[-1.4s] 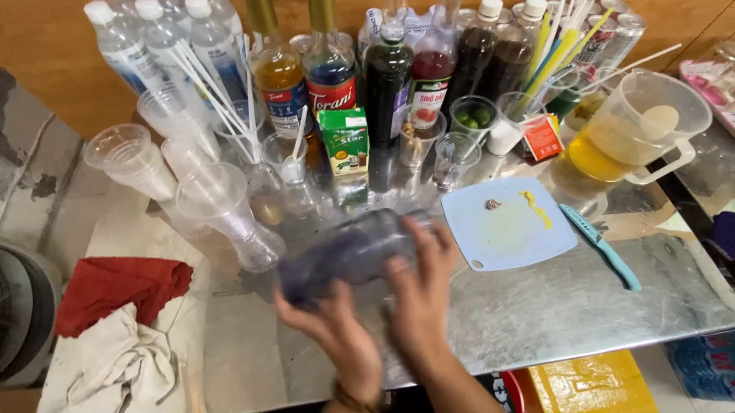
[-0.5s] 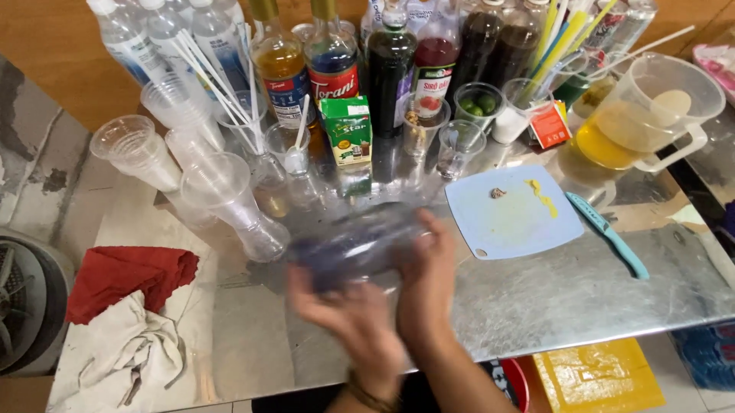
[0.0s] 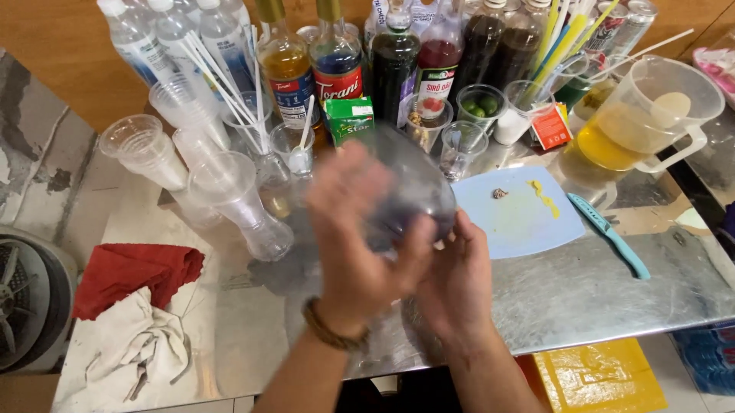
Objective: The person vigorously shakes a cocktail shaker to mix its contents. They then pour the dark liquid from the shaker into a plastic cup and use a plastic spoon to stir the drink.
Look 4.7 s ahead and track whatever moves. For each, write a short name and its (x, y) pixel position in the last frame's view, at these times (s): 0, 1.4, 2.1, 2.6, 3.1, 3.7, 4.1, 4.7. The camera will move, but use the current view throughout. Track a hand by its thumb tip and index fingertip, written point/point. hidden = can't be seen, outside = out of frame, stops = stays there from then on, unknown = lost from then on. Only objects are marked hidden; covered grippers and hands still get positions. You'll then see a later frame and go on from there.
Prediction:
translucent plastic cocktail shaker: (396, 189) (418, 220) (387, 236) (381, 244) (402, 254) (394, 205) (398, 209) (380, 187)
left hand: (426, 219)/(374, 167) (374, 281)/(351, 248) (334, 209)/(323, 198) (359, 217)/(338, 206) (359, 204)/(395, 216) (410, 268)/(412, 268) (410, 254)/(377, 239) (384, 217)/(357, 147)
right hand: (458, 215)/(437, 208) (446, 198)/(477, 149) (428, 287)/(462, 247) (397, 301)/(397, 216) (462, 255)/(407, 199) (403, 167)/(384, 147) (407, 165)/(376, 181) (400, 144)/(378, 139)

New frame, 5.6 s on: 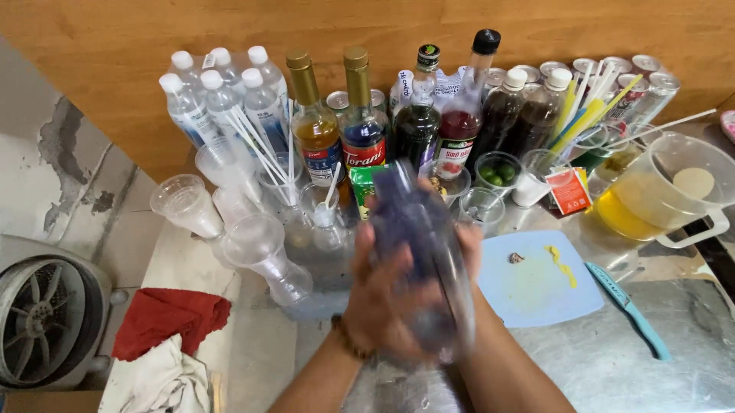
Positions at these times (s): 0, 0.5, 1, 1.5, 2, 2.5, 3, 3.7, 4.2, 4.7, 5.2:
translucent plastic cocktail shaker: (419, 258) (409, 232) (404, 234) (395, 233) (392, 233) (397, 243) (427, 285) (397, 241) (426, 241) (409, 238) (369, 238)
left hand: (443, 362)/(434, 275) (437, 313)/(408, 231) (423, 312)/(385, 231) (399, 248)/(373, 199) (377, 241)/(366, 201) (384, 252)/(374, 208) (444, 317)/(417, 251) (349, 274)/(338, 241) (343, 269)/(360, 230) (324, 267)/(322, 221) (297, 272)/(315, 241)
right hand: (452, 221)/(383, 197) (427, 200)/(402, 207) (424, 190)/(382, 176) (418, 200)/(385, 196) (428, 207)/(399, 204) (422, 226)/(394, 227) (413, 311)/(378, 297) (412, 249)/(441, 207) (469, 240)/(518, 212) (457, 264)/(501, 228) (432, 261)/(467, 210)

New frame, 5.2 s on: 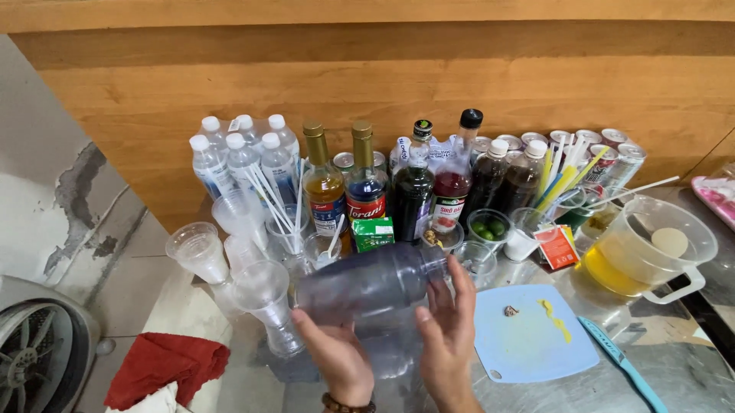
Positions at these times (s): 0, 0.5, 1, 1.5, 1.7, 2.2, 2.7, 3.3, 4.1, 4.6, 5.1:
translucent plastic cocktail shaker: (370, 286) (425, 289) (381, 286) (399, 279) (394, 278) (405, 270) (425, 286) (376, 279) (392, 273) (428, 286) (423, 287)
left hand: (301, 318)/(319, 288) (358, 311)/(341, 287) (332, 304)/(309, 292) (361, 312)/(313, 295) (364, 313)/(316, 290) (382, 317)/(317, 282) (395, 325)/(338, 299) (356, 308)/(297, 300) (370, 307)/(314, 287) (407, 325)/(346, 294) (392, 311)/(334, 288)
right hand: (428, 308)/(459, 261) (458, 315)/(497, 280) (438, 325)/(476, 289) (452, 294)/(483, 269) (450, 319)/(491, 280) (462, 287)/(490, 261) (477, 299)/(509, 273) (447, 289)/(463, 261) (456, 287)/(472, 259) (485, 292)/(510, 276) (480, 304)/(507, 283)

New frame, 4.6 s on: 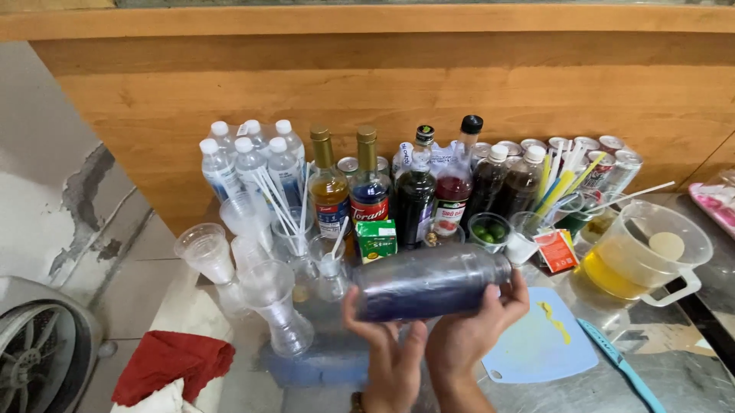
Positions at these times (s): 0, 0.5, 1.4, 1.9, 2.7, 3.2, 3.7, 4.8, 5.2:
translucent plastic cocktail shaker: (428, 283) (423, 285) (448, 280) (300, 275) (310, 282) (377, 275) (482, 288) (308, 273) (486, 302)
left hand: (408, 320)/(349, 290) (393, 306)/(337, 285) (430, 327)/(372, 288) (256, 302)/(227, 303) (273, 310)/(235, 304) (343, 299)/(304, 291) (457, 346)/(401, 293) (262, 284)/(227, 296) (462, 382)/(404, 319)
right hand: (483, 290)/(507, 274) (478, 301)/(503, 282) (480, 276)/(491, 253) (376, 306)/(395, 253) (382, 315)/(403, 253) (435, 310)/(467, 277) (539, 290)/(555, 272) (367, 334)/(402, 273) (545, 295)/(574, 281)

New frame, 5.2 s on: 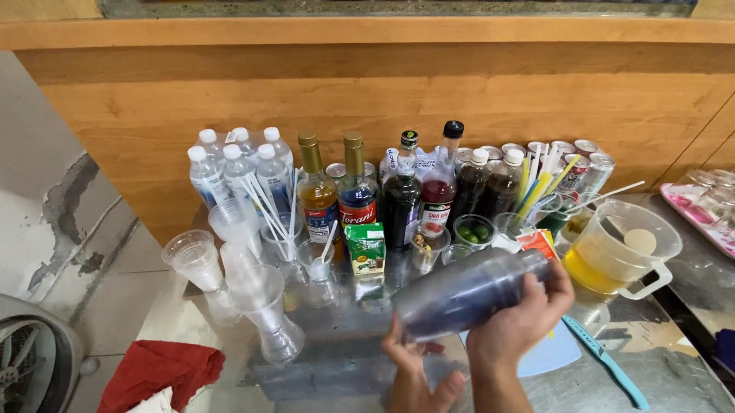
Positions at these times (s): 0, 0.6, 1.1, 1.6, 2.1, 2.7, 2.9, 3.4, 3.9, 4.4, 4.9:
translucent plastic cocktail shaker: (469, 294) (337, 279) (419, 295) (338, 293) (429, 308) (430, 293) (443, 283) (445, 274) (436, 280) (410, 289) (415, 244)
left hand: (447, 370)/(392, 314) (302, 311)/(258, 312) (386, 328)/(362, 319) (292, 301)/(271, 291) (363, 330)/(351, 320) (356, 354)/(338, 319) (342, 350)/(326, 319) (341, 347)/(327, 320) (347, 351)/(332, 321) (364, 343)/(345, 313) (338, 304)/(323, 277)
right hand: (523, 283)/(550, 269) (395, 292)/(414, 256) (461, 295)/(481, 262) (373, 368)/(407, 293) (469, 294)/(492, 277) (450, 296)/(498, 278) (451, 290)/(514, 273) (442, 288)/(512, 261) (426, 302)/(491, 257) (409, 304)/(463, 248) (408, 253)/(446, 191)

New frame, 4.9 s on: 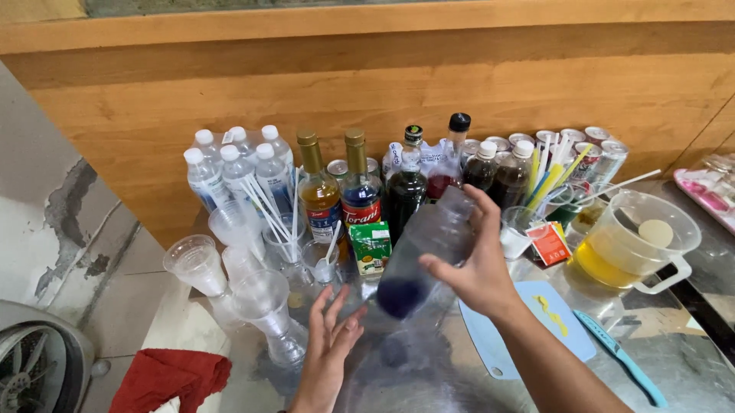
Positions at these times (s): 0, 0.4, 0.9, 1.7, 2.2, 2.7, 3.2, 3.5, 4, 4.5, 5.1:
translucent plastic cocktail shaker: (427, 252) (419, 222) (418, 231) (422, 239) (428, 246) (427, 254) (416, 272) (423, 264) (421, 277) (405, 288) (344, 291)
left hand: (348, 316)/(331, 286) (352, 324)/(333, 292) (355, 331)/(339, 299) (354, 328)/(343, 300) (357, 331)/(345, 303) (355, 332)/(346, 306) (356, 335)/(346, 307) (356, 334)/(347, 306) (356, 336)/(346, 305) (376, 335)/(338, 283) (374, 331)/(343, 295)
right hand: (420, 262)/(458, 195) (400, 250)/(429, 175) (399, 258)/(440, 169) (401, 269)/(448, 184) (405, 276)/(454, 195) (404, 289)/(447, 205) (407, 287)/(449, 201) (403, 294)/(451, 206) (437, 265)/(468, 216) (424, 293)/(477, 249) (427, 311)/(398, 292)

